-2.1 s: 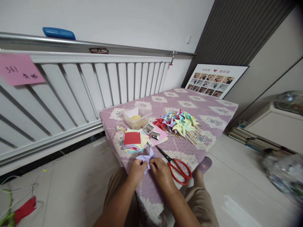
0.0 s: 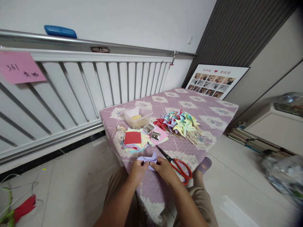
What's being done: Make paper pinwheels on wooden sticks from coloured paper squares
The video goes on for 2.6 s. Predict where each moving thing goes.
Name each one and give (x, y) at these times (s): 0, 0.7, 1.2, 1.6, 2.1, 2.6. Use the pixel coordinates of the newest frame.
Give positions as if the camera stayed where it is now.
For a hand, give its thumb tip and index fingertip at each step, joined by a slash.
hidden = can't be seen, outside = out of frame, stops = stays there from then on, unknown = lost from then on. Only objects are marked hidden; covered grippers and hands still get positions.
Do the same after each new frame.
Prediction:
left hand: (148, 162)/(150, 161) (149, 163)/(151, 162) (149, 163)/(151, 164) (150, 163)/(151, 164) (149, 160)/(150, 159) (147, 160)/(145, 158)
right hand: (150, 163)/(150, 163) (150, 162)/(151, 164) (150, 163)/(151, 165) (150, 163)/(151, 165) (154, 162)/(154, 160) (162, 164)/(160, 164)

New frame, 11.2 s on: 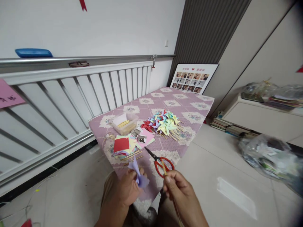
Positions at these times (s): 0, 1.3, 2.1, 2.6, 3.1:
lavender paper pinwheel: (138, 175) (141, 183) (140, 183) (147, 175) (148, 173)
single wooden stick: (167, 175) (146, 185) (146, 186) (164, 213) (162, 209)
left hand: (138, 169)/(137, 174) (139, 179)/(139, 181) (139, 177)/(137, 182) unknown
right hand: (166, 174)/(165, 182) (147, 185)/(148, 196) (146, 189)/(147, 198) (149, 180)/(151, 187) (149, 179)/(151, 187)

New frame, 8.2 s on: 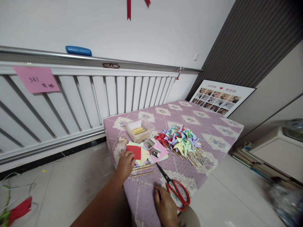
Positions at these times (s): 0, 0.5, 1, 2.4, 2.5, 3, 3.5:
red paper square: (134, 152) (134, 152) (134, 152) (156, 195) (156, 196) (155, 196) hidden
left hand: (134, 160)/(136, 157) (137, 160)/(138, 156) (137, 157)/(138, 157) (144, 203)/(155, 198) (144, 200)/(149, 188) (153, 197)/(152, 194) unknown
right hand: (157, 190)/(154, 188) (157, 190)/(154, 188) (157, 190)/(154, 188) (156, 200)/(153, 194) (157, 200)/(155, 196) (160, 201)/(156, 197) (171, 190)/(170, 185)

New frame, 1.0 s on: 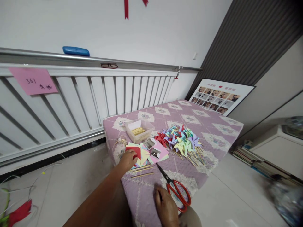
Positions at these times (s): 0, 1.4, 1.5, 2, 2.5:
red paper square: (134, 153) (156, 197) (156, 197) (156, 197) hidden
left hand: (137, 158)/(138, 157) (144, 204)/(155, 200) (144, 202)/(149, 189) (153, 198)/(152, 195) unknown
right hand: (158, 191)/(155, 189) (157, 201)/(154, 195) (157, 202)/(155, 197) (160, 202)/(156, 199) (171, 190)/(171, 186)

